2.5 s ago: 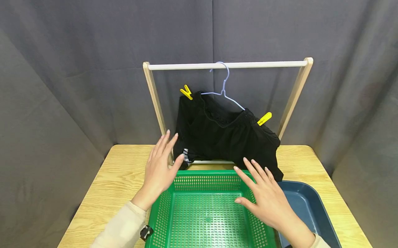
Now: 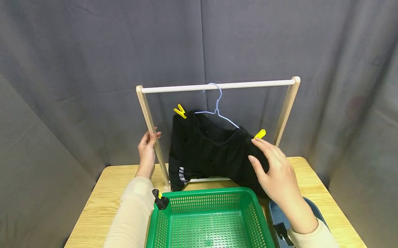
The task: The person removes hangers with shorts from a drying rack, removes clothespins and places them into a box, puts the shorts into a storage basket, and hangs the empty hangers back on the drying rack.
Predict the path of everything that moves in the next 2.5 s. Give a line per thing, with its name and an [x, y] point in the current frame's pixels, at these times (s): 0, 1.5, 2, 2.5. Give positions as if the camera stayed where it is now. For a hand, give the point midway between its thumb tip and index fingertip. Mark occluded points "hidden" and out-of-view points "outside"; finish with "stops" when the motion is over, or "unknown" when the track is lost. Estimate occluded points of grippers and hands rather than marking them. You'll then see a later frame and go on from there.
right hand: [249, 148] [253, 144] [254, 142] [258, 138]

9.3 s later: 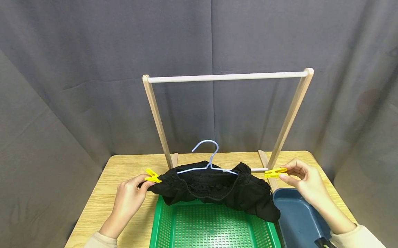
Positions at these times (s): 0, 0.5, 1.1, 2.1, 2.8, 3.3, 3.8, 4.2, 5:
yellow clothespin: [274, 173] [285, 174] [291, 179] [300, 205] hidden hidden [297, 222] stops
right hand: [277, 170] [286, 172] [290, 176] [293, 199] unknown

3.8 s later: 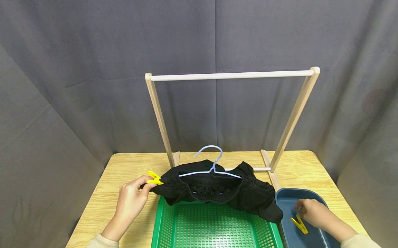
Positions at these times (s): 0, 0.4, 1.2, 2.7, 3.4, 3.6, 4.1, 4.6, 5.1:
right hand: [292, 208] [292, 198] [276, 184] [213, 192] [193, 189] [188, 187] [170, 180] [160, 176] [156, 175]

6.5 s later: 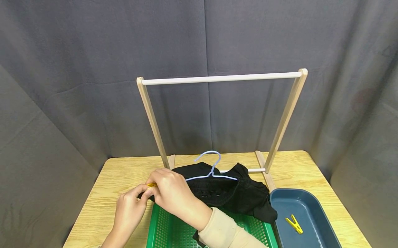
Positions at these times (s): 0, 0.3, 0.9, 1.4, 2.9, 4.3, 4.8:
yellow clothespin: [152, 185] [149, 186] [149, 201] [157, 211] [233, 216] [295, 179] [294, 187]
right hand: [154, 184] [148, 186] [149, 201] [155, 209] [225, 211] [287, 177] [284, 184]

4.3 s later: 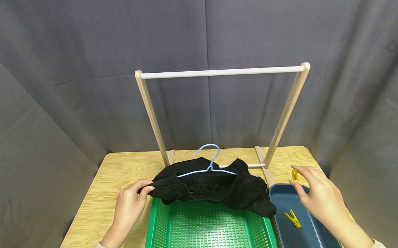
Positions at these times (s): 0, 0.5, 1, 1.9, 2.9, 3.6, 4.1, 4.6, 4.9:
yellow clothespin: [295, 175] [293, 182] [288, 197] [282, 210] [281, 213] stops
right hand: [286, 173] [284, 179] [279, 192] [273, 200] [276, 200] [277, 185] [270, 177] [257, 175] [246, 174]

